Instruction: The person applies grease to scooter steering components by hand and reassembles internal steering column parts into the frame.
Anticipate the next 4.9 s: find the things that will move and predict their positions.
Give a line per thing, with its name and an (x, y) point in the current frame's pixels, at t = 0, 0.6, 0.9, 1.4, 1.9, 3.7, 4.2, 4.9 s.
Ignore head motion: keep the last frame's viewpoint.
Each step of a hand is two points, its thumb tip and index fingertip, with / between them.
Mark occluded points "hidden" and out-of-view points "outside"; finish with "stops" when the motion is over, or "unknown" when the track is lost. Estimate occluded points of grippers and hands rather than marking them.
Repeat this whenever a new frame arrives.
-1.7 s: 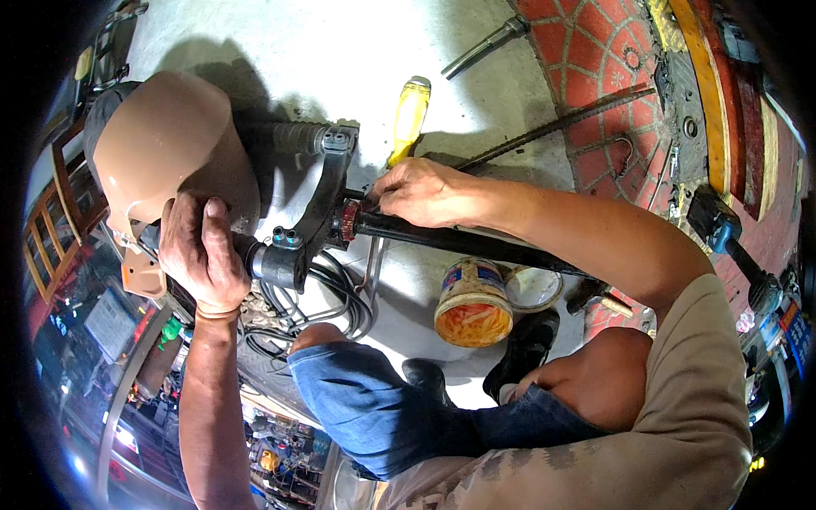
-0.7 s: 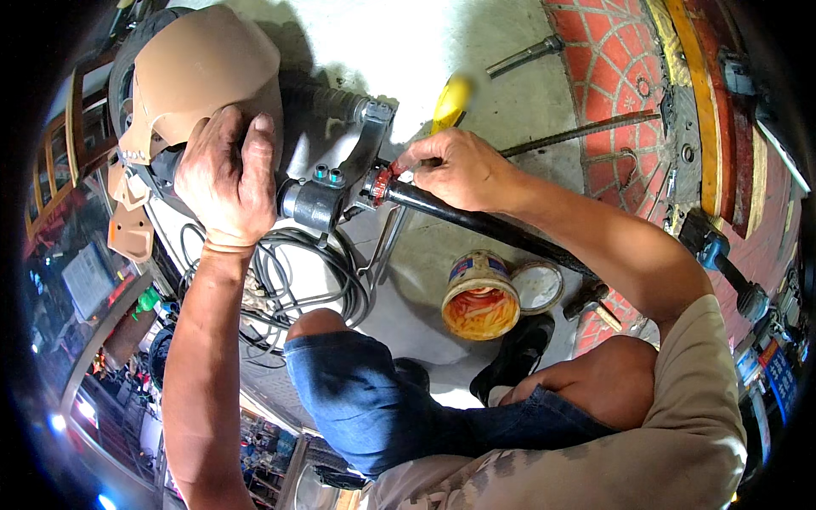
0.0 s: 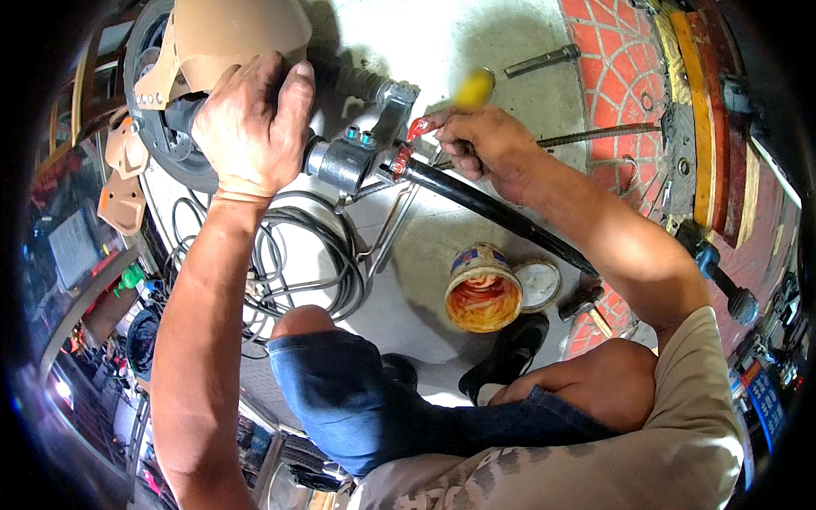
scooter front fork with wheel and tan fender: (287, 108) (290, 113) (289, 112) (285, 113) (281, 113) hidden hidden (315, 115)
right hand: (442, 136)/(424, 128) (436, 170)/(419, 155) (443, 189)/(425, 170) (438, 200)/(422, 172) (454, 193)/(435, 173) unknown

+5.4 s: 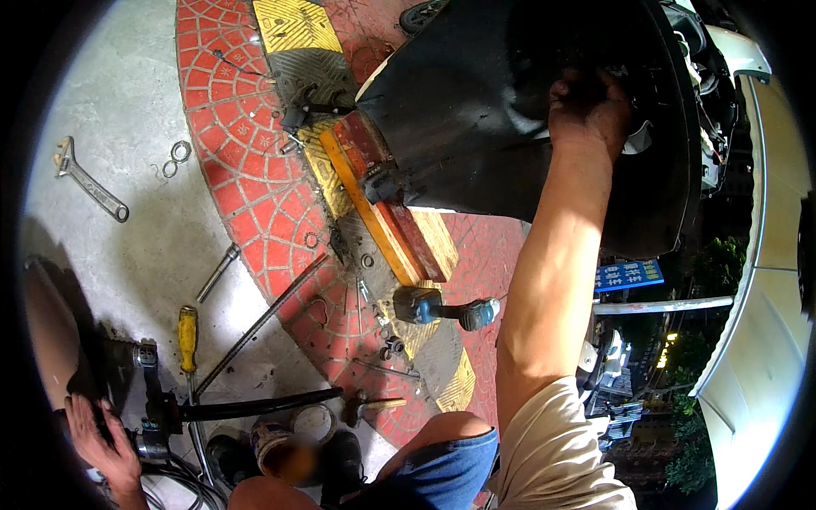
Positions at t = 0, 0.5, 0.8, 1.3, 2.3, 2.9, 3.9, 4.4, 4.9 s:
scooter front fork with wheel and tan fender: (105, 386) (106, 385) (102, 392) (99, 387) (101, 386) (98, 391) (88, 396) stops
left hand: (96, 415)/(78, 394) (93, 415)/(76, 395) (94, 419)/(76, 398) (89, 409)/(74, 391) (98, 411)/(81, 390) (107, 407)/(103, 407) stops
right hand: (603, 74)/(594, 63) (621, 120)/(624, 103) (611, 115)/(612, 102) (631, 120)/(635, 114) (545, 94)/(576, 85) (553, 89)/(600, 90) (562, 116)/(582, 97) (574, 122)/(582, 117) (594, 132)/(596, 117)

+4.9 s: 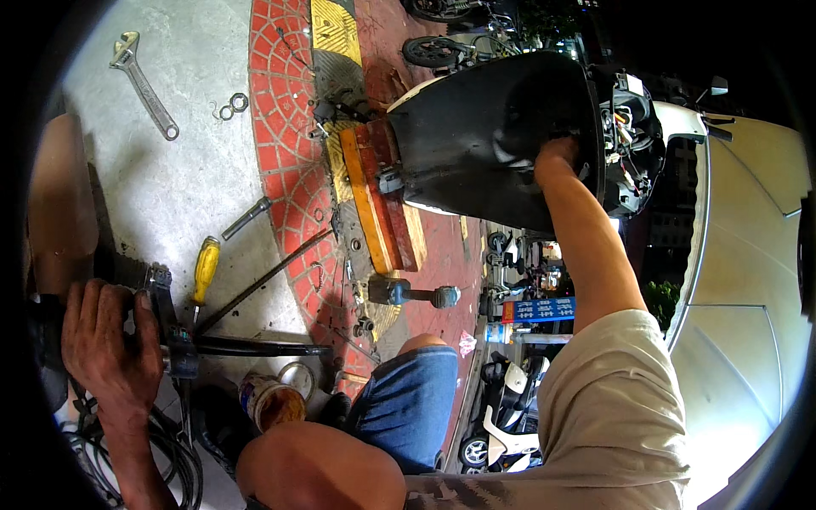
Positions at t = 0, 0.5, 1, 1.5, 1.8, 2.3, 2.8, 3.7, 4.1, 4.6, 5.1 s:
scooter front fork with wheel and tan fender: (105, 283) (107, 282) (105, 282) (106, 285) (105, 285) (76, 279) (62, 253) (53, 246) (62, 264) (74, 280) (63, 278)
left hand: (125, 297)/(121, 303) (126, 298)/(123, 305) (123, 295)/(119, 304) (124, 295)/(120, 303) (126, 300)/(120, 307) (138, 287)/(128, 294) (129, 270)/(105, 268) (124, 271)/(99, 273) (109, 288)/(94, 291) (211, 349)/(197, 337) (241, 443)/(290, 390)
right hand: (550, 169)/(554, 159) (542, 178)/(547, 172) (551, 175)/(557, 167) (528, 151)/(548, 139) (551, 164)/(559, 155) (413, 229)/(415, 210) (303, 437)/(285, 406) (256, 438)/(248, 416) (242, 434)/(230, 416) (334, 433)/(317, 393) (460, 357)/(466, 309)

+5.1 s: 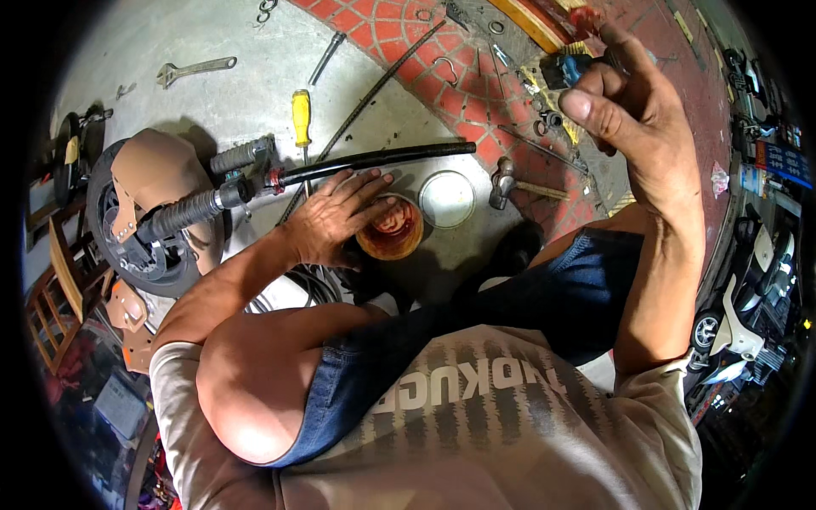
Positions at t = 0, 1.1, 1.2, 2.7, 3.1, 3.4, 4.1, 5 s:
open tub of grease: (389, 227) (97, 399) (114, 427) hidden hidden hidden hidden hidden
left hand: (352, 264)/(397, 199) (93, 422)/(78, 384) (102, 428)/(90, 399) unknown

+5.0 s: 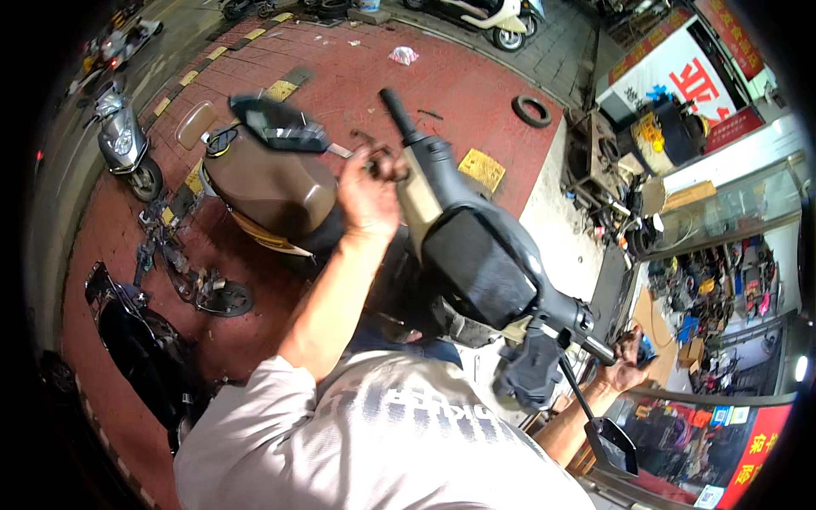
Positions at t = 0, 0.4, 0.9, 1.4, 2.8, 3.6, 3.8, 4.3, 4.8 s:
scooter handlebar assembly with cream cowl and mirrors: (482, 261) (520, 299) (524, 289) (522, 288) stops
left hand: (360, 149)/(375, 149) (610, 238)/(595, 207) (583, 228)/(565, 202) (551, 235)/(533, 211) (546, 274)/(543, 265) (323, 426)/(325, 430) (320, 413)/(322, 417) (318, 403)/(319, 408) (314, 398)/(315, 402)
right hand: (657, 354)/(637, 323) (548, 396)/(533, 384) (520, 385)/(497, 380) (507, 386)/(481, 387) (578, 346)/(584, 334) (456, 262)/(442, 243) (466, 268)/(447, 250) (461, 263)/(443, 246) (446, 273)/(435, 247)

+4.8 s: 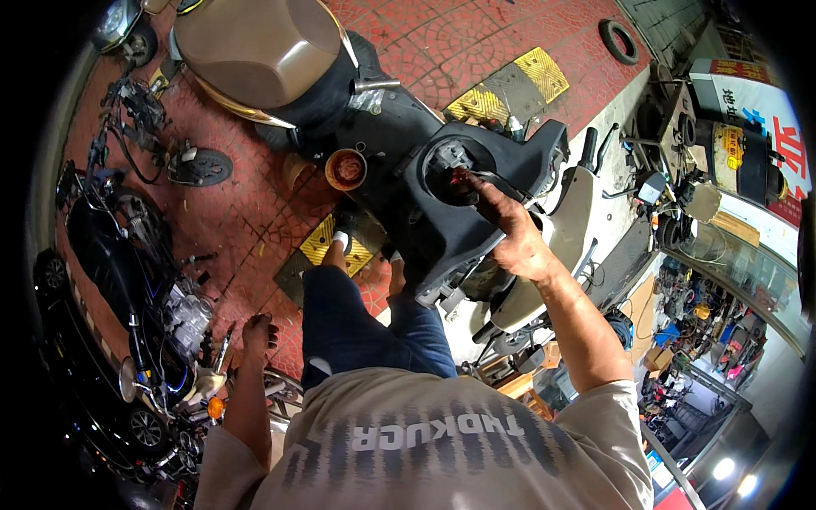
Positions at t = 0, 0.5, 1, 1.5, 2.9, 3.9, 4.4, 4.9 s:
left hand: (268, 315)/(269, 317) (265, 309)/(266, 312) (269, 307)/(270, 311) (270, 306)/(271, 308) (274, 303)/(275, 311) (294, 306)/(294, 307) (298, 331)/(301, 335) (293, 348)/(295, 350)
right hand: (465, 231)/(461, 180) (459, 238)/(462, 178) (475, 236)/(463, 191) (469, 233)/(467, 174) (490, 233)/(471, 186) (504, 207)/(471, 168) (508, 213)/(472, 172) (511, 242)/(512, 210)

